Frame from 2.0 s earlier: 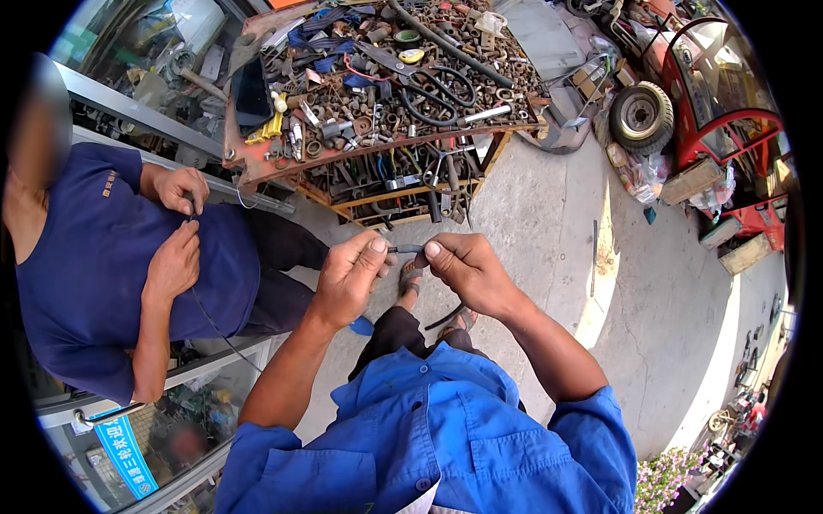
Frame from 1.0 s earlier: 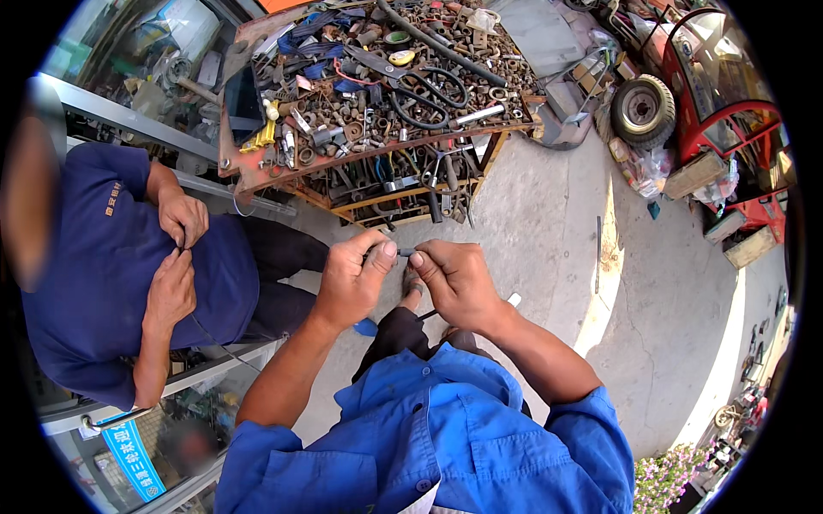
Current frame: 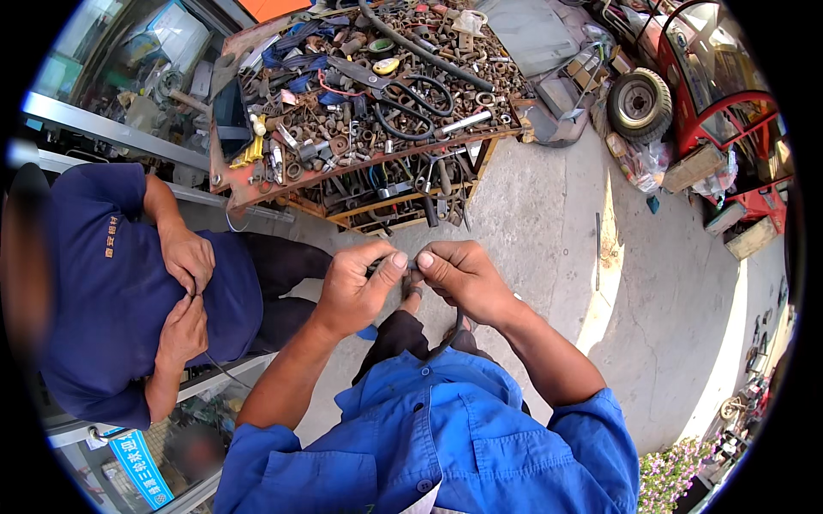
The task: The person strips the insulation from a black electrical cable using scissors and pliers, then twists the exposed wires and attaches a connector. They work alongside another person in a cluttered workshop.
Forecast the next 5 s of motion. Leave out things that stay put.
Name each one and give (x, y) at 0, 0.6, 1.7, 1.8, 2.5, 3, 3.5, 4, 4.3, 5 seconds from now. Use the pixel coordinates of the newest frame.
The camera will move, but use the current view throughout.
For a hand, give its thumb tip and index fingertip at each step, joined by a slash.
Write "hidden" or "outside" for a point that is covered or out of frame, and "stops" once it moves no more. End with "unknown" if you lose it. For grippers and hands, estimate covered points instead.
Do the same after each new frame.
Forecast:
dark gray rubber hose: (458, 319) (456, 246) (429, 336) (426, 347) (395, 274) (447, 339) (437, 337) (457, 334) (462, 254) (438, 330)
left hand: (403, 258)/(398, 269) (403, 270)/(395, 279) (372, 263)/(378, 292) (377, 266)/(377, 291) (368, 263)/(370, 291) (380, 266)/(375, 290) (385, 264)/(381, 281) (392, 261)/(390, 279) (399, 264)/(393, 278) (396, 267)/(390, 285)
right hand: (421, 252)/(420, 281) (406, 273)/(422, 284) (406, 262)/(403, 296) (402, 264)/(405, 292) (396, 281)/(403, 275) (400, 268)/(415, 276) (404, 262)/(409, 282) (413, 253)/(413, 286) (409, 271)/(420, 283) (403, 262)/(415, 280)

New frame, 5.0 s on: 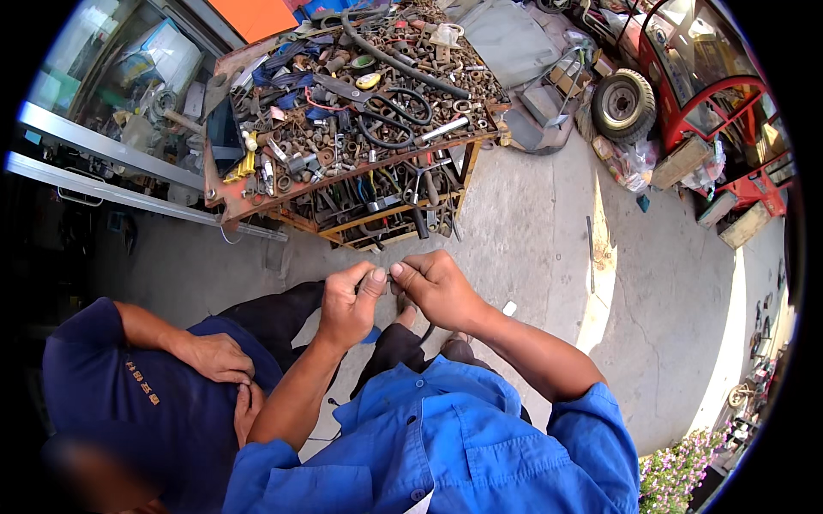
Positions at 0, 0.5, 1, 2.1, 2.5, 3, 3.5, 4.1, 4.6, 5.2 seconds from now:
dark gray rubber hose: (428, 330) (435, 327) (413, 318) (420, 267) (492, 325) (464, 301) (384, 219) (372, 218) (372, 209) (379, 227)
black elbow connector: hidden hidden hidden hidden (379, 275) (376, 252) (315, 250) (368, 313) (358, 317) (359, 329)
large black-handled scissors: (369, 102) (369, 102) (369, 102) (369, 102) (369, 102) (369, 102) (368, 95) (370, 91) (463, 281) (411, 286)
left hand: (384, 269)/(380, 289) (379, 266)/(379, 288) (397, 277)/(389, 294) (392, 261)/(395, 282) (406, 276)/(398, 241) (398, 248)/(393, 240) (341, 239)/(342, 237) (349, 274)/(364, 264) (338, 276)/(351, 268) (340, 286)/(353, 282)
right hand: (391, 265)/(403, 282) (400, 261)/(400, 286) (412, 286)/(421, 293) (438, 260)/(441, 283) (439, 251)/(447, 270) (414, 238)/(420, 253) (396, 123)/(407, 107) (403, 106)/(392, 81) (481, 313)/(447, 285) (420, 314)/(389, 293)

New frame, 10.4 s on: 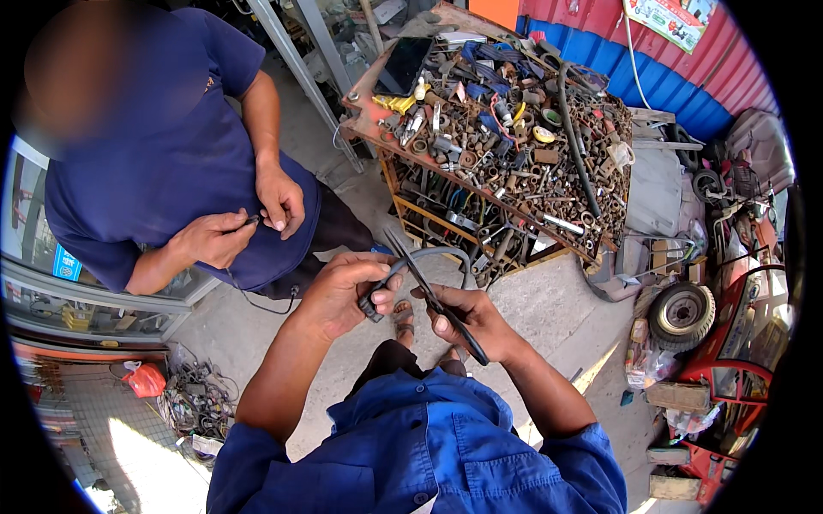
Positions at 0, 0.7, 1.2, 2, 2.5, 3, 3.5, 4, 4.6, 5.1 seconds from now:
dark gray rubber hose: (455, 252) (459, 251) (460, 249) (461, 245) (448, 248) (438, 246) (434, 244) stops

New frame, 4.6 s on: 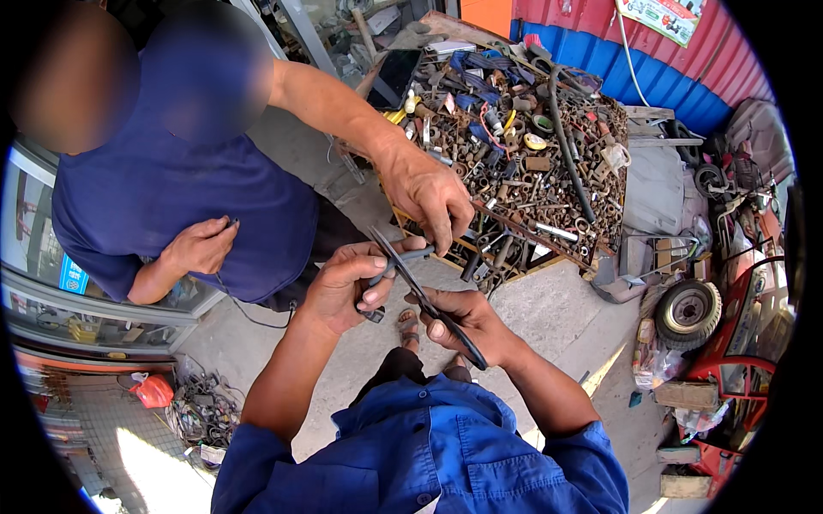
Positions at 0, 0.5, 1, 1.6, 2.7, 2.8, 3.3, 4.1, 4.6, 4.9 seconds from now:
dark gray rubber hose: (427, 251) (424, 253) (473, 73) stops
black elbow connector: (366, 308) (365, 308) (375, 287) (341, 329) (215, 385) (209, 385) (207, 361) (273, 355) (296, 368) (311, 372)
large black-handled scissors: (424, 303) (425, 303) (527, 214) (545, 128) (559, 133) stops
thin black cable with end fitting: (249, 319) (249, 319) (249, 319) (249, 319) (251, 312) (251, 316) (305, 405) (454, 356) (352, 358) (355, 364)
left hand: (375, 260)/(400, 259) (376, 255)/(398, 261) (365, 272)/(384, 271) (328, 312)/(339, 307) (205, 358)/(227, 355) (200, 359)/(221, 357) (226, 371)/(223, 352) (288, 352)/(293, 353) (307, 383)/(321, 364) (312, 384)/(328, 354)
right hand: (426, 330)/(408, 300) (421, 330)/(409, 299) (501, 237)/(508, 205) (530, 160)/(540, 148) (228, 327)/(208, 311) (222, 329)/(208, 316) (245, 363)/(235, 345) (326, 375)/(321, 363) (356, 384)/(333, 366) (361, 390)/(339, 372)

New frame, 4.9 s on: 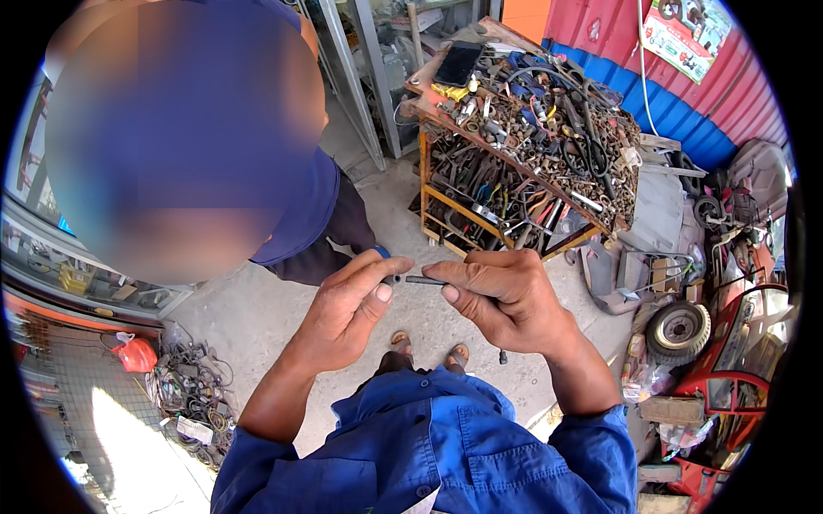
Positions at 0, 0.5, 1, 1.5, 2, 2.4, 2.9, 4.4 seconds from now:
black elbow connector: (390, 279) (395, 279) (392, 291) (398, 290) (397, 290) (400, 280) (408, 274) (409, 268)
thin black cable with end fitting: (427, 280) (425, 281) (549, 273) (504, 357) (552, 301) (426, 283) (499, 344) (425, 270)
left hand: (394, 288)/(406, 264) (398, 290)/(407, 267) (395, 298)/(401, 278) (393, 294)/(405, 269) (382, 294)/(400, 275) (384, 287)/(404, 268) (403, 280)/(414, 260) (405, 274)/(414, 258)
right hand: (449, 290)/(432, 268) (450, 290)/(431, 271) (458, 306)/(429, 280) (448, 301)/(428, 285) (456, 309)/(432, 281) (447, 300)/(429, 276) (445, 282)/(425, 276) (442, 286)/(430, 270)

